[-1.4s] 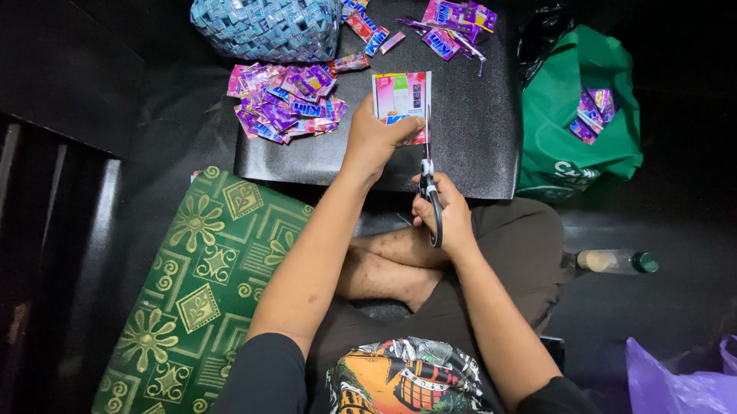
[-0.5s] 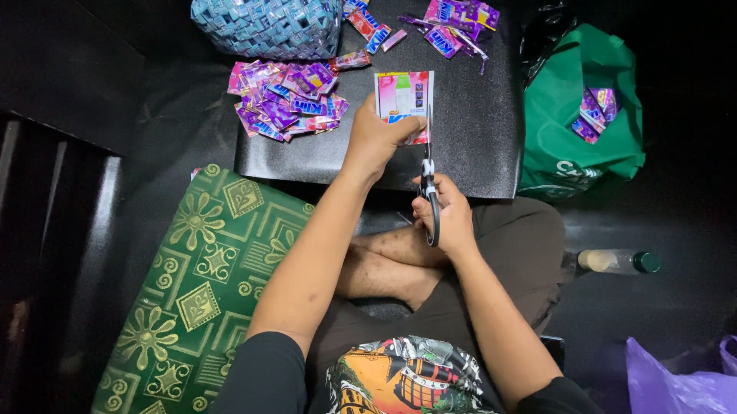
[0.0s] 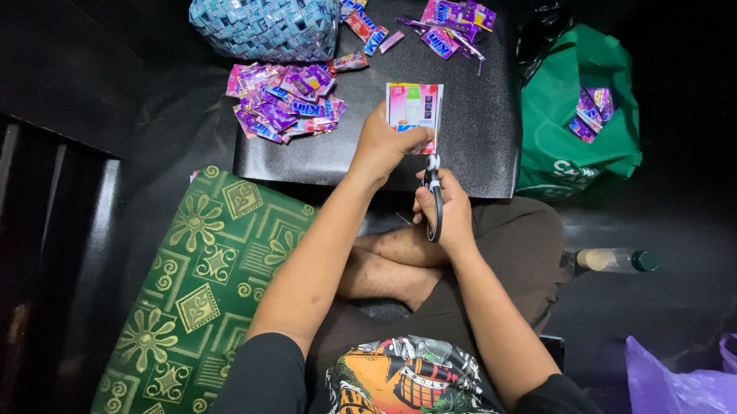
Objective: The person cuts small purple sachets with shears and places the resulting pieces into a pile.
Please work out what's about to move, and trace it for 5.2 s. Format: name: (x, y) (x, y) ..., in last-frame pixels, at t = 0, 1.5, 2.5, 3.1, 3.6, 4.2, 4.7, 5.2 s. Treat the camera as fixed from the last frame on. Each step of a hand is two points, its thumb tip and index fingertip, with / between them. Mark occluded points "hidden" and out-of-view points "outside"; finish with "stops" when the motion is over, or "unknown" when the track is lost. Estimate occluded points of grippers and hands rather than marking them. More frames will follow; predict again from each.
left hand: (432, 134)/(416, 114) (432, 142)/(421, 126) (419, 131)/(405, 113) stops

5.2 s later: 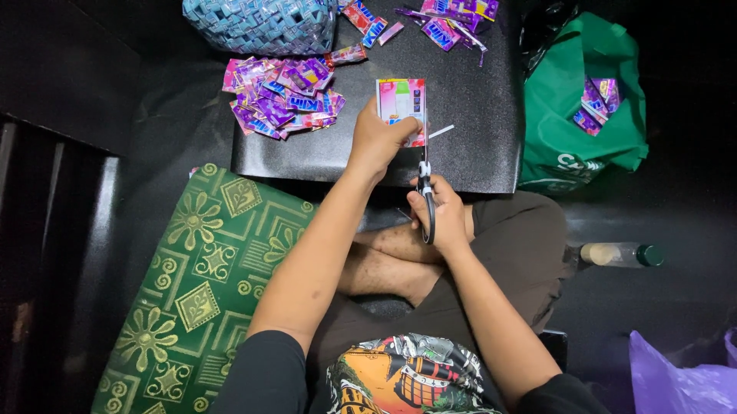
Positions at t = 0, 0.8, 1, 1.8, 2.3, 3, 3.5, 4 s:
black and white shears: (425, 177) (425, 176) (432, 176) (486, 129) (468, 128) (426, 160) (424, 158) (427, 153)
pink Klin sachet: (401, 108) (401, 108) (399, 107) (440, 155) (405, 97) (398, 95) (398, 96) (404, 100)
left hand: (418, 125)/(401, 105) (419, 127)/(404, 110) (417, 124)/(403, 110) (429, 165)/(435, 135) (412, 99)/(400, 100) (415, 100)/(387, 91) (414, 100)/(388, 92) (418, 108)/(395, 101)
right hand: (408, 192)/(412, 185) (408, 194)/(413, 186) (415, 190)/(416, 182) (456, 158)/(474, 133) (444, 146)/(451, 131) (405, 175)/(409, 166) (406, 174)/(409, 168) (407, 168)/(411, 165)

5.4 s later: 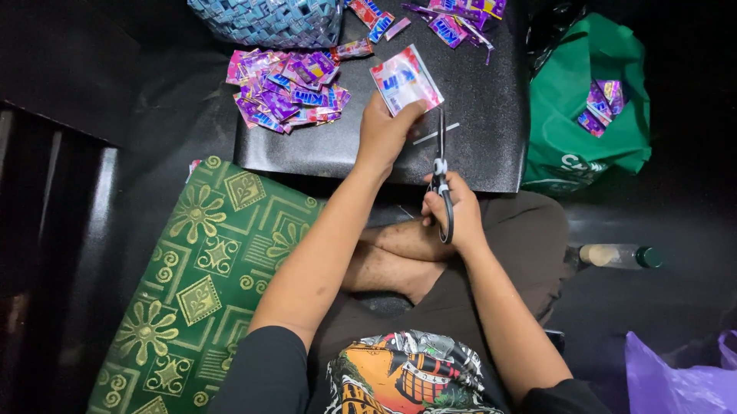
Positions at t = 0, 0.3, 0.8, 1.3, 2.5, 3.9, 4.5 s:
pink Klin sachet: (407, 82) (406, 83) (421, 96) (424, 96) (420, 94) (422, 97) (423, 106)
left hand: (426, 105)/(411, 101) (418, 112)/(409, 99) (432, 122)/(426, 110) (437, 122)/(419, 106) (438, 124)/(426, 108) (437, 125)/(425, 108) (438, 135)/(428, 114)

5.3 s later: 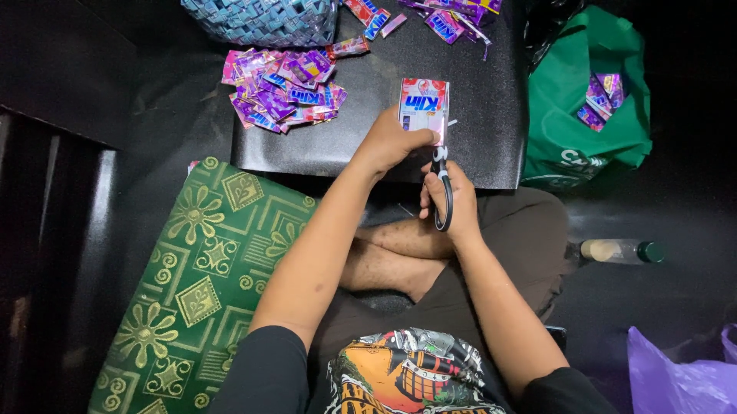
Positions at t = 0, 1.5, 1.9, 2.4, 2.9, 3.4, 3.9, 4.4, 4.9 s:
pink Klin sachet: (424, 109) (430, 113) (417, 100) (417, 98) (425, 88) (427, 92) (435, 102) stops
left hand: (436, 140)/(430, 123) (440, 139)/(436, 132) (429, 104)/(421, 104) (428, 103)/(438, 87) (417, 94)/(416, 94) (421, 100)/(415, 95) (429, 110)/(423, 105) (427, 111)/(421, 107) (431, 112)/(424, 112)
right hand: (426, 172)/(422, 173) (434, 161)/(428, 168) (436, 176)/(430, 179) (437, 178)/(432, 179) (430, 186)/(426, 181) (416, 188)/(418, 175) (416, 181)/(421, 170) stops

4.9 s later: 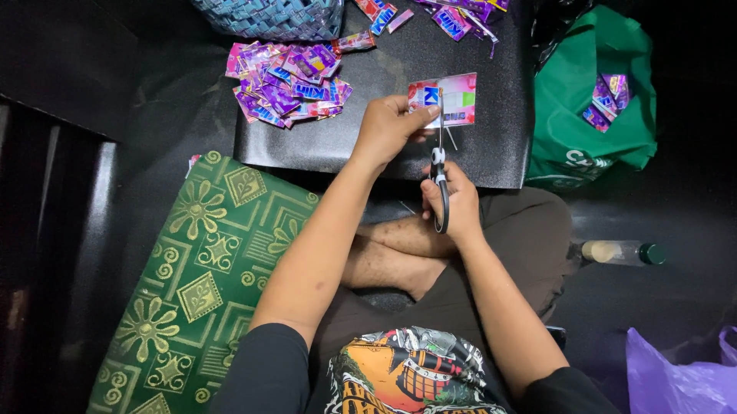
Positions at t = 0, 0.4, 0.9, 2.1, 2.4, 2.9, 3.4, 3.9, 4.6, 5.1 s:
black and white shears: (439, 163) (442, 158) (439, 159) (430, 180) (472, 167) (496, 121) (485, 104) stops
pink Klin sachet: (441, 100) (445, 110) (441, 112) (374, 85) (339, 80) (382, 71) (415, 97) (379, 91) (390, 100) (385, 98)
left hand: (437, 109)/(429, 109) (440, 117)/(434, 119) (443, 122)/(433, 105) (384, 74)/(378, 77) (333, 75)/(324, 92) (366, 65)/(378, 64) (411, 104)/(406, 87) (387, 91)/(376, 80) (415, 104)/(411, 92) (404, 98)/(395, 96)
right hand: (421, 180)/(423, 173) (423, 174)/(425, 168) (420, 175)/(422, 168) (414, 201)/(432, 187) (452, 183)/(469, 177) (480, 142)/(512, 143) (425, 95)/(420, 101) (424, 95)/(433, 103) (430, 84)/(424, 99) (418, 99)/(420, 88)

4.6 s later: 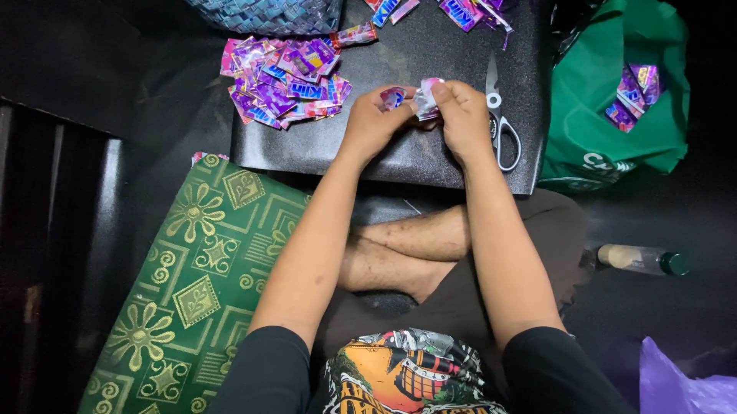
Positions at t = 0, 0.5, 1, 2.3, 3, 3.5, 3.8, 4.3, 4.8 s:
pink Klin sachet: (393, 99) (387, 97) (391, 100) hidden (404, 93) (404, 93) (406, 92) (422, 95) (418, 96)
pink sachet half with green patch: (428, 99) (411, 91) (415, 90) (326, 50) (299, 80) stops
left hand: (419, 104)/(416, 90) (407, 98)/(397, 95) (408, 99)/(398, 99) (392, 88)/(398, 86) (408, 90)/(392, 104) (409, 92)/(384, 105) (407, 93)/(392, 101) (415, 107)/(408, 103) (404, 102)/(402, 102)
right hand: (436, 81)/(430, 97) (422, 99)/(425, 86) (424, 97)/(428, 98) (337, 48)/(339, 49) outside (437, 65)/(437, 66) (424, 101)/(419, 94) (434, 95)/(436, 94) (438, 96)/(439, 94)

